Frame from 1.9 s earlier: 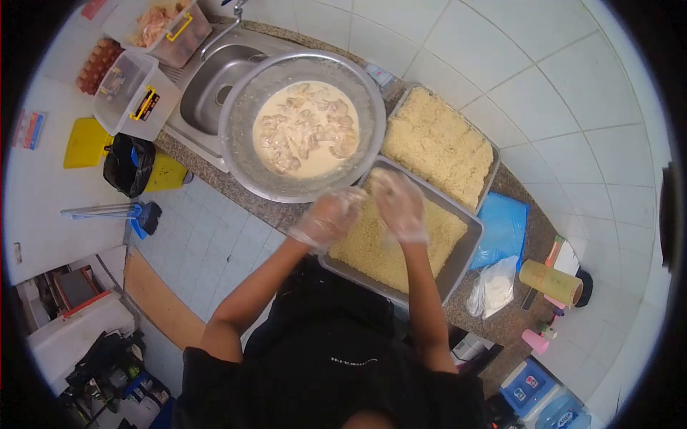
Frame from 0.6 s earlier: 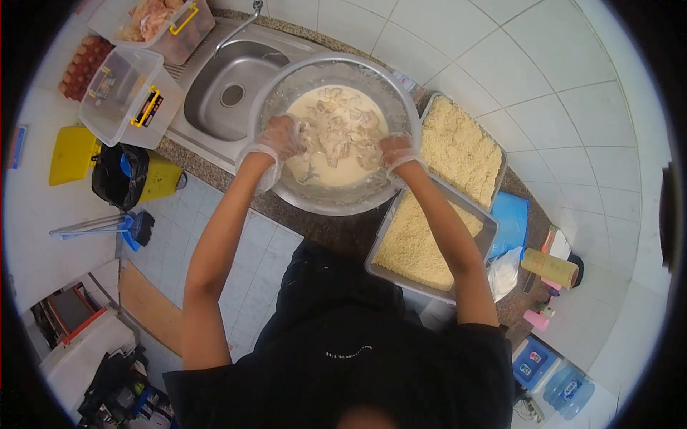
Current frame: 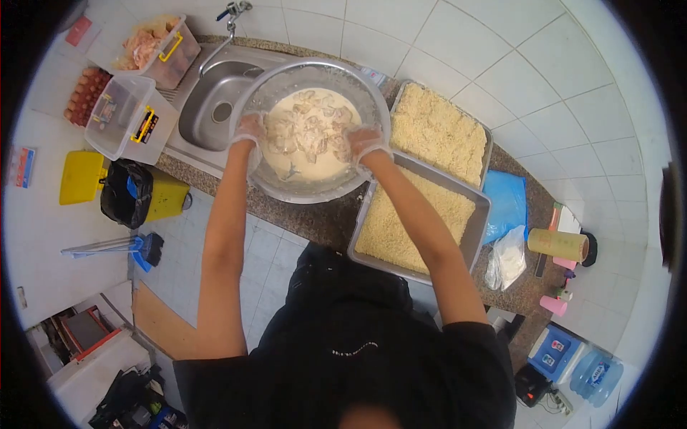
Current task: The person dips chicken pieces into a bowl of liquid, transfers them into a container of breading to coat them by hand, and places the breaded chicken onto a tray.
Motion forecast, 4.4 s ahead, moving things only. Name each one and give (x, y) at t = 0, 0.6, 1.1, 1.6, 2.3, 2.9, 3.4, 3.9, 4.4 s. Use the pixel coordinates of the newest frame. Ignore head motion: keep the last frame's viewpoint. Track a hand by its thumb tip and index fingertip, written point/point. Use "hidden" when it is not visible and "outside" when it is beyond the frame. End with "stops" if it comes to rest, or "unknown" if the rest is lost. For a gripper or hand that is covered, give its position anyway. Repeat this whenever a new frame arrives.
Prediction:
chicken piece: (280, 133) (283, 139) (285, 140) (282, 139) (409, 220) (409, 201) (402, 202) (401, 208) (417, 199)
chicken piece: (342, 146) (349, 136) (349, 130) (361, 123) (428, 226) (429, 206) (431, 212) (434, 222) (439, 213)
left hand: (266, 125)/(263, 116) (268, 123)/(263, 119) (264, 127)/(264, 120) (273, 124)/(266, 115) (414, 205)/(406, 188) (394, 221)/(387, 225) (414, 218)/(414, 199) (407, 218)/(401, 196) (402, 242)/(396, 232)
right hand: (354, 145)/(353, 138) (356, 142)/(356, 139) (349, 141)/(355, 125) (365, 137)/(374, 116) (443, 214)/(444, 201) (445, 230)/(437, 241) (417, 223)/(427, 206) (432, 234)/(433, 218) (436, 252)/(441, 242)

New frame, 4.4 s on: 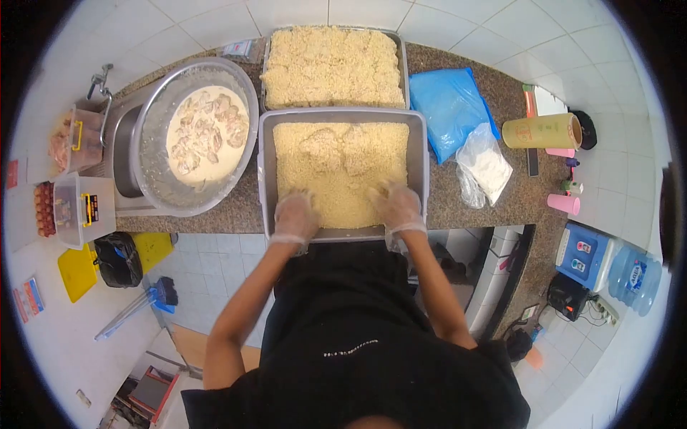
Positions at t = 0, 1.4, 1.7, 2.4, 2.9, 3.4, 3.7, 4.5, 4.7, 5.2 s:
chicken piece: (321, 148) (320, 167) (315, 159) (327, 162) (296, 56) (285, 37) (283, 34) hidden hidden hidden
chicken piece: (357, 150) (363, 163) (367, 155) (371, 163) (329, 53) (300, 35) (297, 27) hidden hidden hidden
left hand: (322, 202)/(315, 193) (337, 187)/(336, 165) (322, 171)/(321, 154) (320, 172)/(318, 152) (288, 68)/(285, 52) (279, 44)/(274, 35) (278, 45)/(275, 37) (319, 141)/(320, 116) (321, 178)/(313, 153) (298, 164)/(295, 156)
right hand: (371, 196)/(377, 181) (347, 176)/(349, 157) (363, 163)/(364, 148) (384, 172)/(384, 149) (339, 61)/(338, 35) (303, 43)/(308, 28) (299, 40)/(305, 22) (322, 133)/(314, 110) (356, 168)/(369, 149) (370, 162)/(380, 152)

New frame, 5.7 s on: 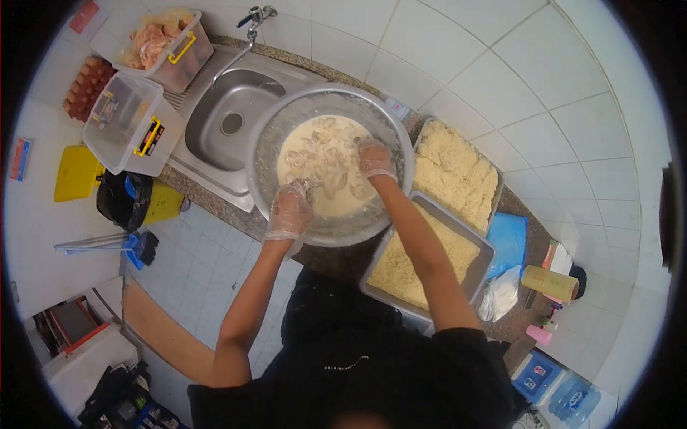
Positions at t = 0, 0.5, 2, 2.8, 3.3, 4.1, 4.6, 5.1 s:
chicken piece: hidden (319, 142) (297, 145) (304, 158) (416, 253) (421, 243) (411, 240) (409, 245)
chicken piece: hidden (360, 146) (350, 144) (378, 143) (435, 269) (438, 250) (440, 256) (440, 263)
left hand: (306, 196)/(308, 186) (316, 143)/(315, 136) (295, 150)/(288, 139) (305, 167)/(299, 157) (413, 245)/(410, 234) (406, 264)/(399, 262) (415, 261)/(418, 244) (410, 255)/(408, 239)
right hand: (363, 150)/(362, 143) (362, 144)/(361, 142) (353, 144)/(348, 141) (382, 152)/(396, 148) (444, 261)/(449, 251) (447, 278)/(432, 279) (432, 262)/(437, 252) (438, 273)/(440, 256)

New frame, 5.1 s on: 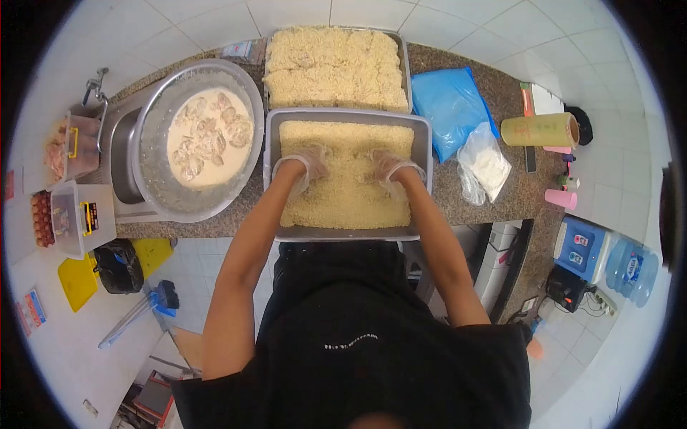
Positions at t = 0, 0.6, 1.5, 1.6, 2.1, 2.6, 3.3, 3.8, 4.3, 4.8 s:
chicken piece: (370, 163) (361, 152) (365, 158) (367, 159) (366, 162) (368, 166) (368, 159) (369, 152) (371, 167) (381, 161)
left hand: (326, 173)/(322, 157) (326, 207)/(319, 196) (349, 169)/(340, 149) (349, 168)/(340, 147) (323, 173)/(318, 155) (326, 209)/(317, 199) (338, 168)/(332, 152) (327, 168)/(318, 150) (324, 173)/(313, 157) (324, 175)/(320, 152)
right hand: (365, 176)/(365, 156) (371, 202)/(381, 194) (349, 167)/(355, 146) (348, 164)/(355, 142) (371, 174)/(376, 156) (377, 208)/(382, 199) (353, 164)/(357, 148) (363, 160)/(365, 141) (381, 174)/(381, 146) (390, 172)/(392, 147)

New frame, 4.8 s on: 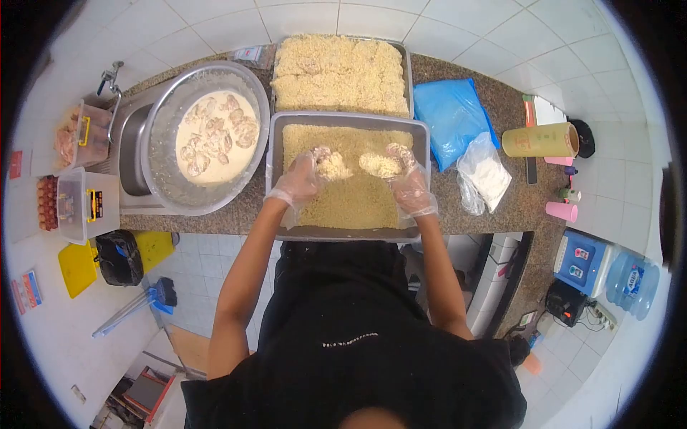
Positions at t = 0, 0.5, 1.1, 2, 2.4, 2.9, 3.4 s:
chicken piece: (334, 166) (327, 161) (336, 70) (327, 54) hidden hidden hidden
chicken piece: (379, 165) (381, 167) (366, 62) (353, 53) hidden hidden hidden
left hand: (324, 177)/(322, 155) (333, 170)/(327, 147) (332, 79)/(331, 60) (342, 61)/(334, 43) (356, 80)/(351, 59) (218, 189)/(218, 176) (195, 162)/(196, 159)
right hand: (388, 176)/(391, 152) (391, 176)/(394, 154) (371, 71)/(373, 53) (340, 58)/(346, 39) (355, 85)/(354, 65) (236, 158)/(235, 154) (214, 131)/(218, 128)

